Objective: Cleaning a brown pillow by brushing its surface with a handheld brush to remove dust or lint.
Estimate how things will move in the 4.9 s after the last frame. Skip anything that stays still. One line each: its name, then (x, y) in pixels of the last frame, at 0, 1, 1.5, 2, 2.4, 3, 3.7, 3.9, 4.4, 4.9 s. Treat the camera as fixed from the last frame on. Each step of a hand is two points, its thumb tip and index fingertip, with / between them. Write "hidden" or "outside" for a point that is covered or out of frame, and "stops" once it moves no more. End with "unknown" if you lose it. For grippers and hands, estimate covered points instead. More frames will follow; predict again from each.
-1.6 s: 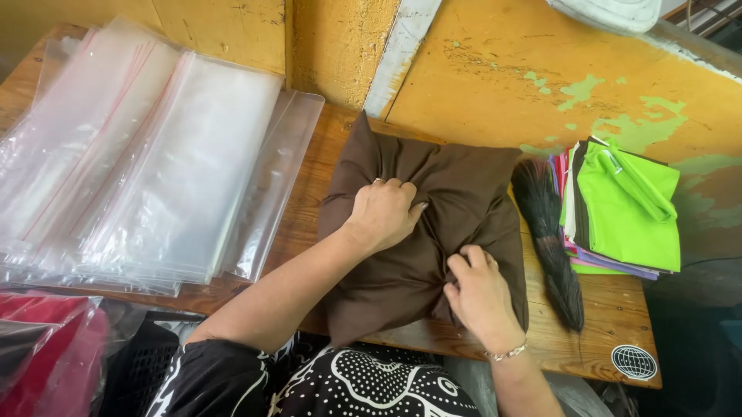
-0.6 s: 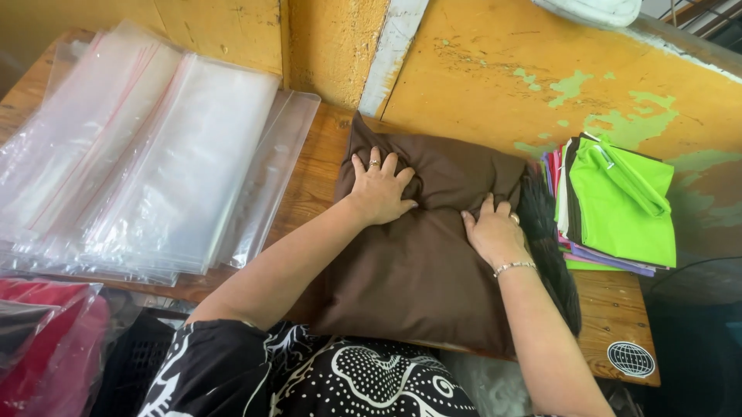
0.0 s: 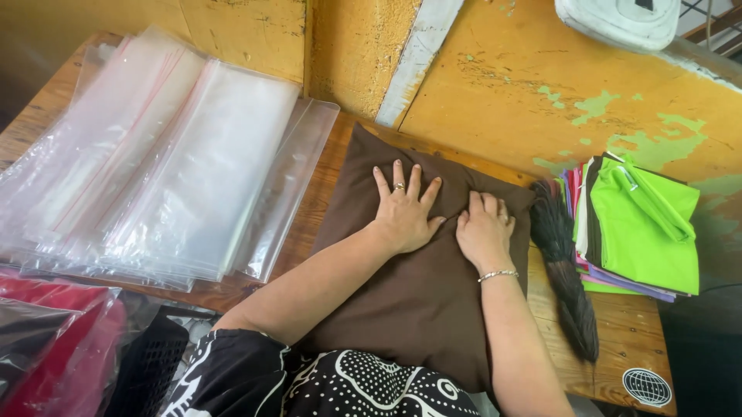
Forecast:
left hand: (443, 220)/(436, 181) (425, 207)/(426, 198) (441, 221)/(413, 161) (419, 172)/(410, 133) (435, 224)/(429, 195) (425, 236)/(397, 183) (430, 247)/(419, 193) (442, 252)/(426, 201) (428, 215)/(413, 181) (415, 218)/(410, 212)
right hand: (465, 214)/(472, 195) (447, 211)/(453, 200) (482, 205)/(492, 206) (524, 202)/(542, 199) (443, 217)/(450, 206) (477, 203)/(480, 196) (468, 215)/(475, 200) (459, 215)/(468, 199) (459, 217)/(478, 191) (459, 223)/(469, 208)

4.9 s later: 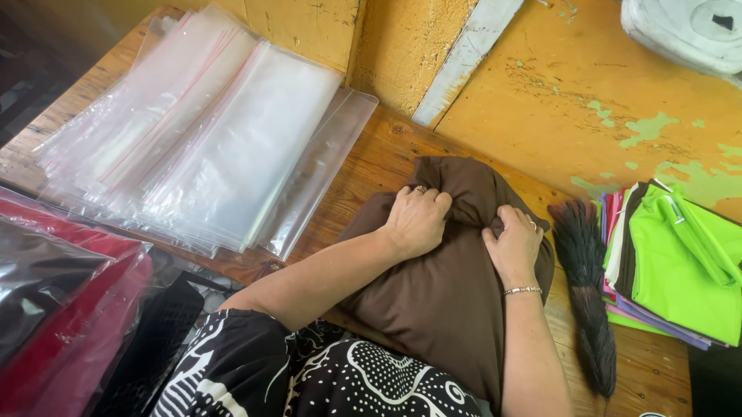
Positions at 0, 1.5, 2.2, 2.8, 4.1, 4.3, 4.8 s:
brown pillow: (441, 266) (427, 273) (463, 256) (436, 252) (442, 256) stops
left hand: (441, 220)/(437, 213) (439, 224)/(440, 220) (410, 197)/(425, 196) (451, 243)/(447, 199) (467, 246)/(469, 208) (463, 249)/(465, 211) (466, 235)/(469, 200)
right hand: (485, 233)/(498, 219) (467, 238)/(476, 227) (583, 296)/(562, 264) (475, 281)/(486, 249) (495, 230)/(512, 210) (480, 244)/(491, 228) (482, 240)/(492, 223)

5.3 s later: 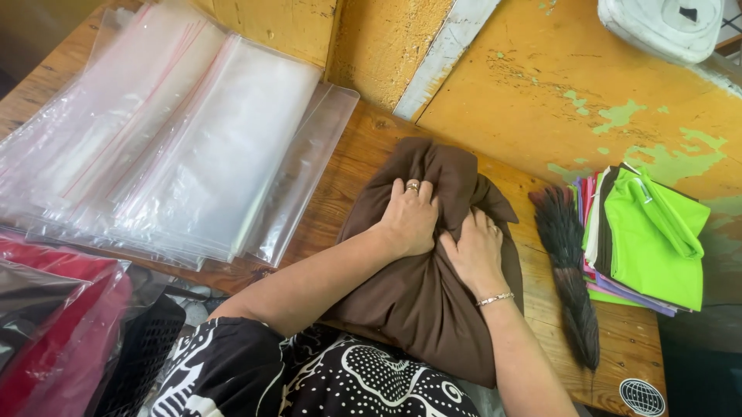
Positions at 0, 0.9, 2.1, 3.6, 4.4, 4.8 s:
brown pillow: (429, 257) (465, 262) (451, 272) (450, 271) (436, 271) (440, 259)
left hand: (430, 229)/(432, 201) (427, 253)/(408, 248) (444, 198)/(443, 155) (399, 239)/(403, 247) (434, 209)/(429, 203) (444, 211)/(437, 166)
right hand: (444, 234)/(464, 209) (544, 303)/(532, 278) (518, 219)/(553, 202) (565, 286)/(562, 264) (471, 220)/(472, 215) (509, 218)/(530, 206)

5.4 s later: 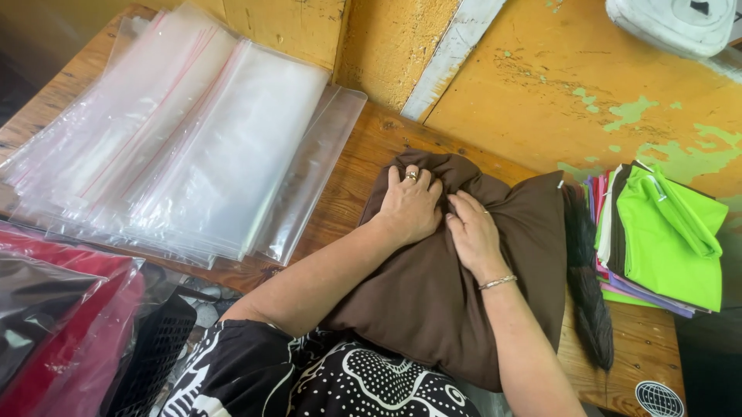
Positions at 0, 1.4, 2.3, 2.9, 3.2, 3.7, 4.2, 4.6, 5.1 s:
brown pillow: (454, 262) (455, 256) (434, 278) (445, 263) (442, 251) (440, 251) (454, 244) (450, 259) (439, 262)
left hand: (436, 210)/(436, 184) (435, 192)/(427, 194) (448, 230)/(449, 213) (446, 210)/(446, 166) (457, 233)/(449, 200) (456, 224)/(451, 192) (448, 261)/(442, 219) (440, 246)/(419, 232) (447, 229)/(445, 214)
right hand: (449, 217)/(451, 196) (450, 319)/(465, 297) (475, 253)/(481, 221) (523, 220)/(550, 216) (488, 239)/(487, 219) (485, 238)/(481, 233) (462, 268)/(486, 236) (498, 283)/(503, 269) (463, 224)/(473, 198)

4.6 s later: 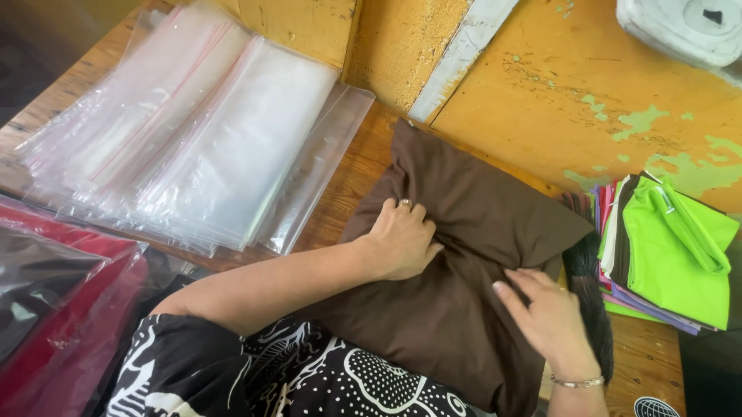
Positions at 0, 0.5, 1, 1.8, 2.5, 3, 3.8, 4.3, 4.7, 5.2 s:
brown pillow: (452, 261) (441, 264) (446, 262) (447, 254) (456, 276) (453, 261) (455, 223) (461, 282) (455, 280) (449, 266)
left hand: (443, 247)/(423, 232) (451, 231)/(450, 216) (482, 235)/(478, 206) (453, 215)/(446, 168) (443, 252)/(427, 237) (465, 230)/(464, 198) (461, 193)/(434, 158) (462, 277)/(441, 256) (502, 265)/(500, 234) (478, 232)/(468, 201)
right hand: (500, 287)/(506, 274) (468, 227)/(479, 201) (476, 243)/(472, 213) (482, 267)/(516, 226) (559, 280)/(554, 267) (493, 239)/(517, 217) (469, 279)/(498, 237) (540, 298)/(540, 278) (501, 275)/(511, 246) (497, 260)/(499, 233)

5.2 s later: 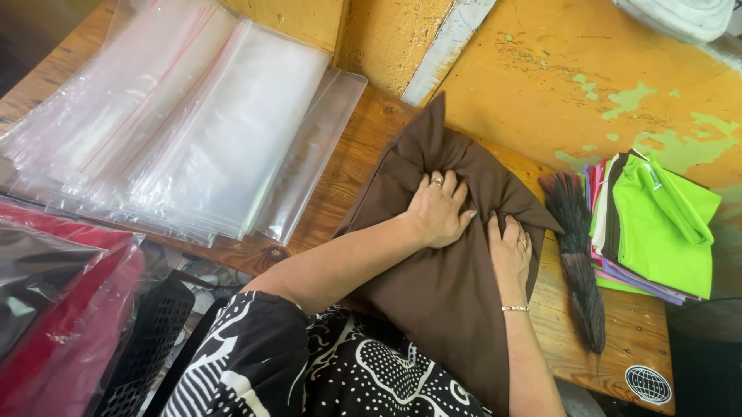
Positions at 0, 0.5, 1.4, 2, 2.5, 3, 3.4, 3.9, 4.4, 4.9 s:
brown pillow: (445, 249) (438, 257) (432, 242) (433, 244) (435, 242) (433, 245) (435, 244) (430, 238) (430, 246) (430, 247)
left hand: (473, 214)/(462, 184) (455, 225)/(428, 188) (457, 178)/(422, 141) (443, 166)/(435, 130) (434, 154)/(427, 118) (448, 179)/(401, 125) (446, 171)/(434, 134) (454, 178)/(441, 147) (444, 173)/(443, 148) (472, 184)/(450, 133)
right hand: (492, 242)/(493, 215) (478, 241)/(489, 213) (473, 234)/(491, 211) (471, 192)/(487, 167) (449, 194)/(469, 171) (481, 194)/(502, 185) (455, 182)/(449, 136) (462, 175)/(463, 144) (456, 180)/(452, 157) (443, 187)/(444, 143)

